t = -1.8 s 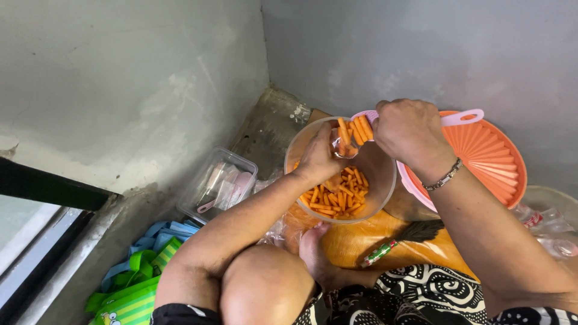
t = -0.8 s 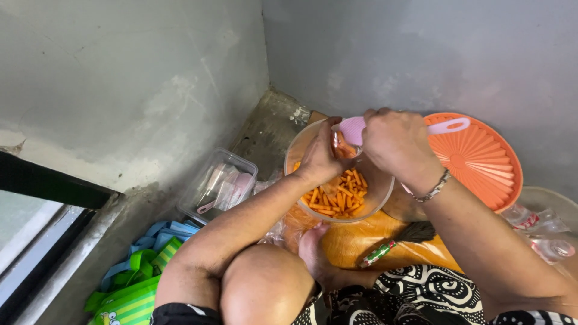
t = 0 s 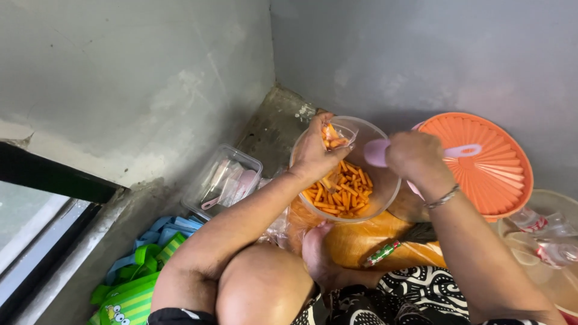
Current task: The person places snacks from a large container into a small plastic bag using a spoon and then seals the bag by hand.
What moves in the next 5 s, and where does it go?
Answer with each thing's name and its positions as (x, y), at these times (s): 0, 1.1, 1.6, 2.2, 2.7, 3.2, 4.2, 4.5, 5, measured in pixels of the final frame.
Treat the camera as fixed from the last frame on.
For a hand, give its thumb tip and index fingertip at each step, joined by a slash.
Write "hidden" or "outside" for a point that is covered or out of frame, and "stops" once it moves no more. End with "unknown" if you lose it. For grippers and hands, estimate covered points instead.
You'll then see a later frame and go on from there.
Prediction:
lilac plastic spoon: (402, 153) (359, 178) (349, 178) (353, 174) (361, 171) (377, 141) (368, 135) stops
small clear zip bag of orange snacks: (336, 143) (327, 141) (323, 143) (320, 142) (320, 141) (328, 145) (333, 153) (336, 156) (336, 157)
left hand: (351, 149)/(332, 116) (343, 145)/(323, 117) (337, 147)/(318, 120) (335, 146)/(316, 119) (335, 146)/(315, 119) (341, 157)/(329, 127) (348, 169)/(337, 135) (350, 172)/(337, 141) (353, 172)/(339, 141)
right hand: (395, 147)/(396, 148) (344, 187)/(342, 191) (331, 177)/(335, 178) (347, 172)/(354, 175) (362, 165)/(368, 171) (380, 138)/(379, 144) (367, 133)/(372, 139) (362, 135)/(365, 136) (365, 132)/(365, 130)

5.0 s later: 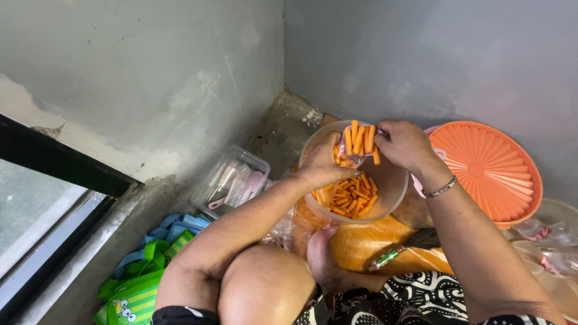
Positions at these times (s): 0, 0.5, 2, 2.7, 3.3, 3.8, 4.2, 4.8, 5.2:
lilac plastic spoon: (373, 143) (371, 133) (363, 142) (380, 132) (387, 136) (374, 146) (384, 143) (390, 152) (416, 136)
small clear zip bag of orange snacks: (345, 160) (348, 162) (349, 158) (355, 149) (359, 150) (359, 161) (364, 179) (357, 177) (366, 169)
left hand: (361, 175)/(348, 145) (361, 176)/(346, 145) (369, 160)/(352, 131) (369, 154)/(350, 120) (375, 155)/(353, 120) (375, 165)/(357, 123) (380, 180)/(374, 145) (372, 163)/(366, 132) (371, 171)/(377, 147)
right hand: (374, 137)/(374, 135) (375, 136)/(374, 131) (376, 147)/(367, 136) (388, 144)/(381, 127) (384, 145)/(386, 126) (365, 152)/(369, 140) (379, 156)/(382, 146) (380, 165)/(377, 155) (388, 143)/(391, 144)

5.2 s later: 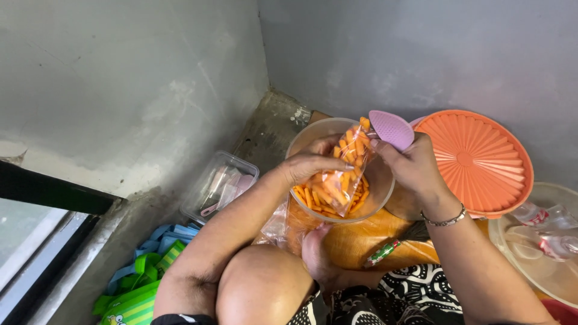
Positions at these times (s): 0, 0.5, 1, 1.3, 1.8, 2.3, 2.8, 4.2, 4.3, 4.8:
lilac plastic spoon: (394, 132) (407, 134) (419, 128) (412, 133) (405, 138) (403, 140) (402, 142) stops
small clear zip bag of orange snacks: (347, 168) (359, 170) (365, 165) (364, 168) (357, 172) (355, 175) stops
left hand: (351, 171)/(357, 145) (358, 174)/(361, 161) (364, 173)/(367, 155) (363, 182)/(367, 156) (363, 185)/(363, 159) stops
right hand: (366, 141)/(369, 141) (377, 137)/(379, 134) (386, 132)/(386, 129) (380, 137)/(381, 137) (378, 143)/(378, 141) (378, 145)/(379, 142) (379, 149)/(379, 146) (377, 149)/(377, 143) stops

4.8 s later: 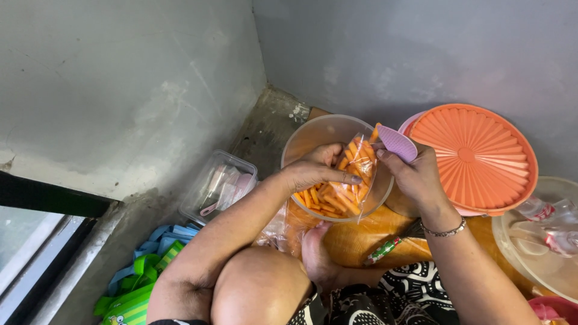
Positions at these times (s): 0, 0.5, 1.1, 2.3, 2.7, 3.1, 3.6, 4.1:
lilac plastic spoon: (398, 144) (389, 149) (384, 154) (378, 161) (376, 163) (373, 164) (373, 166) (368, 168)
small clear zip bag of orange snacks: (352, 176) (345, 179) (340, 180) (337, 187) (337, 188) stops
left hand: (361, 184)/(359, 161) (358, 178)/(358, 153) (357, 172)/(353, 154) stops
right hand: (372, 151)/(372, 144) (363, 157)/(364, 148) (366, 160)/(364, 155) (362, 167)/(365, 170) (361, 170)/(361, 167) (360, 169)/(357, 154) (358, 171)/(357, 162) (362, 176)/(357, 170)

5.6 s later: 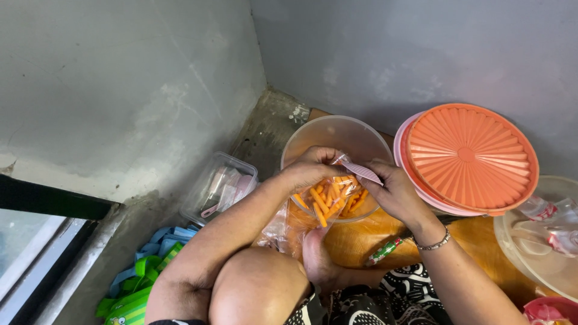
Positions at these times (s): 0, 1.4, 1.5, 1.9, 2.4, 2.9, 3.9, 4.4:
lilac plastic spoon: (364, 173) (371, 165) (380, 159) (402, 150) (411, 136) (417, 136) (401, 162) (519, 225)
small clear zip bag of orange snacks: (331, 192) (331, 190) (337, 188) (345, 181) (355, 168) (358, 161) (347, 181) (450, 152)
left hand: (353, 174)/(352, 163) (350, 172)/(347, 160) (351, 171)/(348, 158) (354, 178)/(351, 166) (348, 189)/(350, 169) (347, 195)/(351, 175) (339, 207)/(347, 166) (324, 213)/(333, 169)
right hand: (358, 180)/(352, 170) (357, 175)/(358, 159) (360, 172)/(362, 158) (361, 167)/(367, 150) (370, 145)/(373, 136) (375, 140)/(377, 135) (367, 165)/(369, 160) (474, 199)/(472, 186)

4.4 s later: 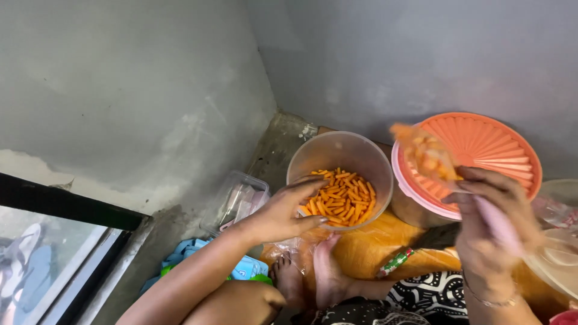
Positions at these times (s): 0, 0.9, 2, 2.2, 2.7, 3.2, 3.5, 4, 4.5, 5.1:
lilac plastic spoon: (495, 221) (530, 201) outside (550, 214) (401, 204) (373, 223) (358, 218) (348, 233) (356, 191) (457, 166)
small clear zip bag of orange snacks: (428, 157) (478, 190) (327, 136) (303, 134) (294, 143) (309, 140) (313, 141) (307, 138) (324, 140) (380, 162)
round orange ribbed lid: (472, 162) (472, 162) (485, 172) (437, 185) (342, 182) (343, 175) (343, 176) stops
left hand: (322, 218)/(329, 178) (350, 192)/(354, 183) (316, 139)/(313, 121) (290, 142)/(285, 124) (286, 151)/(280, 143) (298, 145)/(292, 137) (302, 147)/(297, 139) (299, 143)/(292, 137) (313, 146)/(304, 142) (373, 157)/(370, 153)
right hand: (452, 199)/(451, 187) (501, 202)/(499, 190) (547, 196)/(550, 205) (503, 212)/(515, 212) (394, 208)/(399, 199) (365, 233)/(362, 210) (356, 230)/(349, 213) (350, 237)/(341, 230) (351, 195)/(349, 194) (419, 165)/(446, 138)

